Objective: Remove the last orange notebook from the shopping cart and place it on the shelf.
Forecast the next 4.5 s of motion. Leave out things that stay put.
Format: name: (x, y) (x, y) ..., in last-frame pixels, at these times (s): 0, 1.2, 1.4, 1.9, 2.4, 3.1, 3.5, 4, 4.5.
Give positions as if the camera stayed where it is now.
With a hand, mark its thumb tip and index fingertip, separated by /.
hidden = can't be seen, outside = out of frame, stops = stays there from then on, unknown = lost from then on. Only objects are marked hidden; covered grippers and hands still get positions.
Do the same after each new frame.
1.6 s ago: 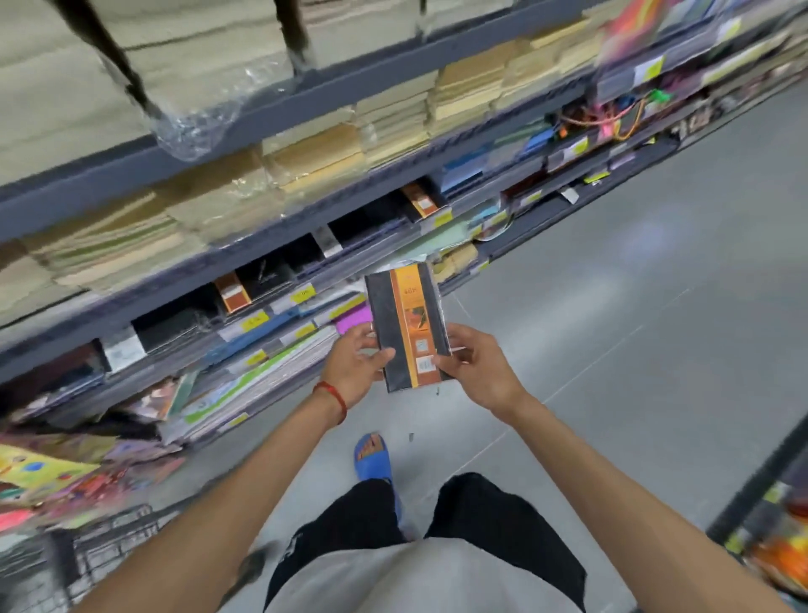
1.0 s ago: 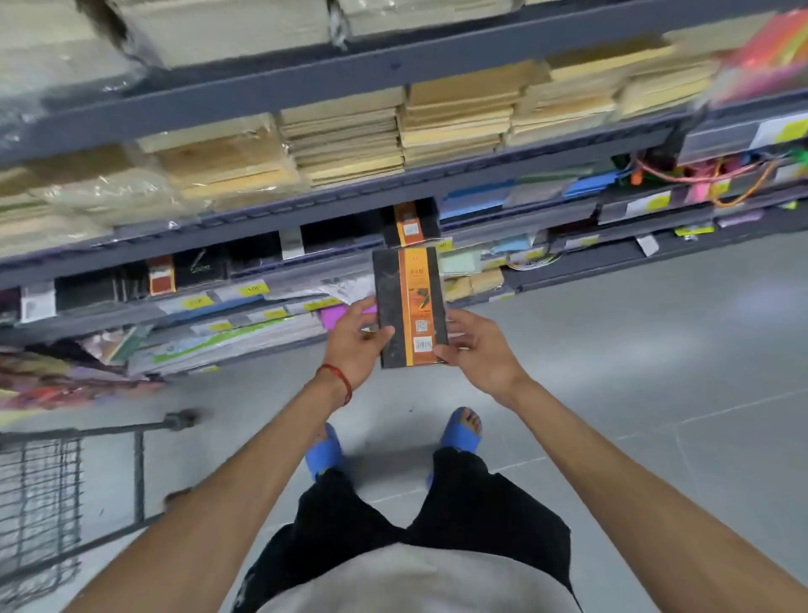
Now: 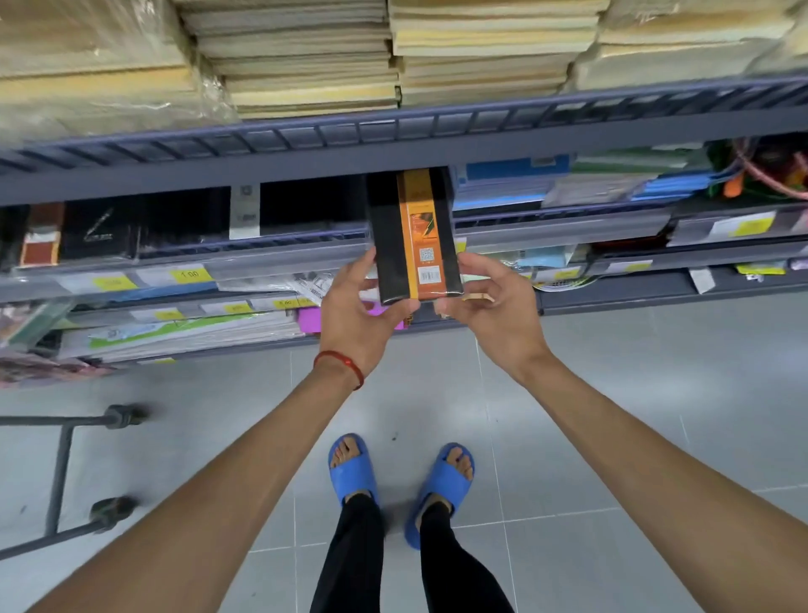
black notebook with orange band: (414, 235) (408, 203) (405, 203) (400, 203) (395, 198) (400, 194) stops
left hand: (414, 301)/(376, 245) (404, 234)/(370, 200) (400, 234)/(370, 203) (393, 232)/(365, 205) (387, 223)/(369, 215) (387, 215)/(369, 231) (386, 209)/(366, 238) (387, 208)/(366, 238) (389, 215)/(362, 240)
right hand: (437, 305)/(453, 256) (427, 235)/(453, 196) (438, 235)/(447, 200) (435, 235)/(449, 200) (424, 230)/(442, 211) (434, 213)/(451, 189) (431, 207)/(449, 191) (432, 204)/(448, 188) (440, 208)/(449, 185)

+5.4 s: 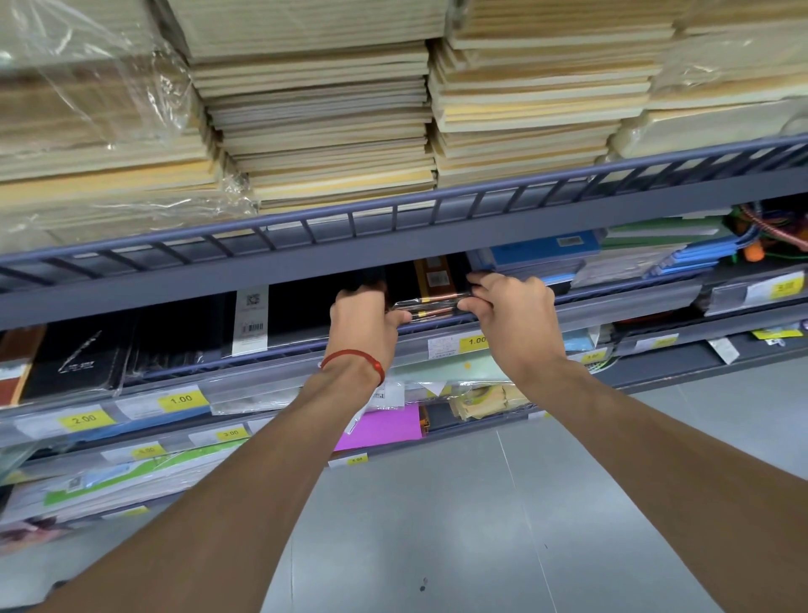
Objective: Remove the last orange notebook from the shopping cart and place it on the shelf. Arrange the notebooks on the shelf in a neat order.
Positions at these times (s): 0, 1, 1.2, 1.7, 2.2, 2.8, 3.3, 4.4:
left hand: (409, 308)/(385, 324) (402, 303)/(387, 340) (406, 304)/(394, 335) (402, 316)/(380, 309) (352, 482)/(323, 429) unknown
right hand: (465, 296)/(470, 277) (465, 291)/(469, 277) (468, 288)/(470, 280) (486, 327)/(481, 292) (488, 510)/(509, 478) unknown

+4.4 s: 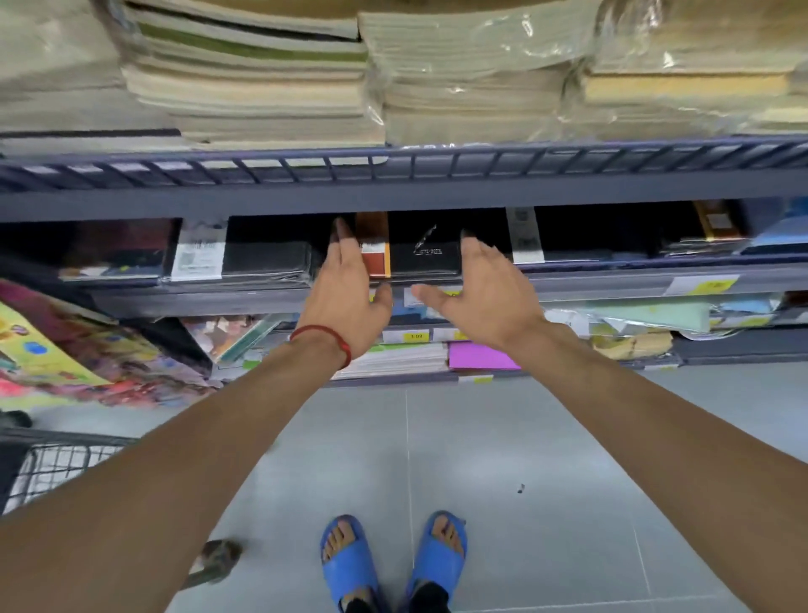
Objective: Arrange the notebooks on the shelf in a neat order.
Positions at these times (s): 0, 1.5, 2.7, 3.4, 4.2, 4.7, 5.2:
left hand: (384, 284)/(346, 242) (384, 267)/(359, 259) (374, 253)/(353, 263) (365, 254)/(354, 263) (356, 249)/(350, 267) (358, 299)/(337, 246) (317, 442)/(295, 397)
right hand: (413, 287)/(459, 251) (427, 258)/(460, 251) (445, 253)/(460, 270) (446, 257)/(461, 278) (452, 257)/(459, 277) (458, 302)/(485, 262) (419, 493)/(469, 434)

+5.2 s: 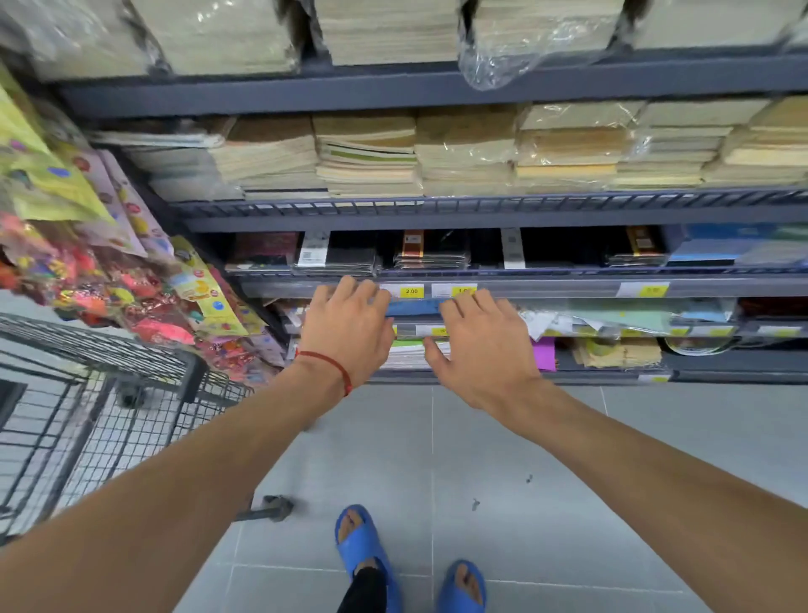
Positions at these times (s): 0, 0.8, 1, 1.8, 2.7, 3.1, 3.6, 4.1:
left hand: (388, 321)/(377, 306) (283, 290)/(279, 279) (301, 288)/(288, 259) (324, 269)/(303, 260) (324, 266)/(302, 269) (321, 264)/(301, 272) (322, 262)/(299, 271) (314, 255)/(289, 271)
right hand: (431, 338)/(456, 326) (328, 292)/(356, 285) (342, 279)/(368, 255) (354, 270)/(382, 260) (366, 269)/(380, 267) (367, 265)/(388, 257) (365, 263)/(384, 262) (362, 257)/(378, 269)

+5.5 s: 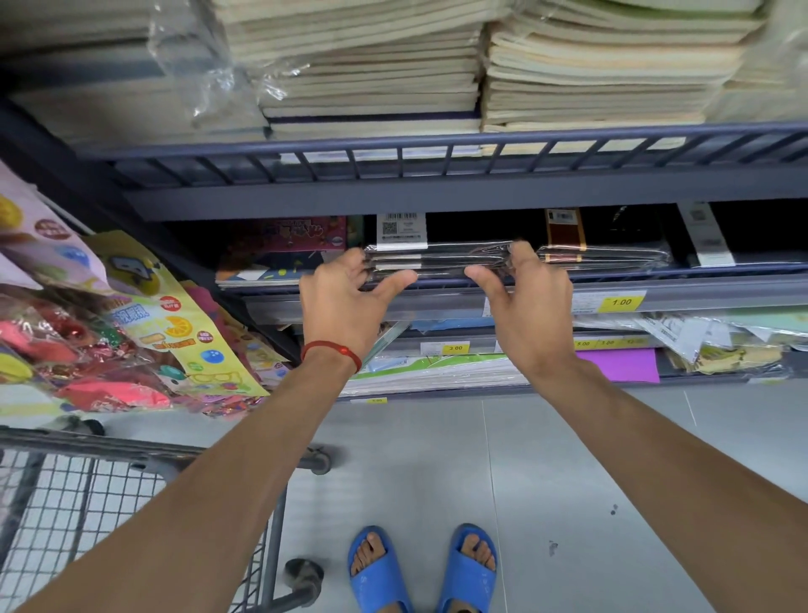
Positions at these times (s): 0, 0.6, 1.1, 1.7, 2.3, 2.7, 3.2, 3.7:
left hand: (411, 265)/(379, 282) (395, 255)/(374, 292) (494, 301)/(486, 269) (572, 258)/(542, 266) (573, 258)/(545, 266) (567, 252)/(535, 265) (570, 254)/(544, 269) (574, 283)/(533, 265)
right hand: (470, 261)/(505, 276) (487, 254)/(499, 275) (600, 295)/(600, 271) (652, 264)/(664, 262) (650, 258)/(658, 266) (653, 260)/(654, 268) (645, 262)/(657, 269) (640, 264)/(663, 274)

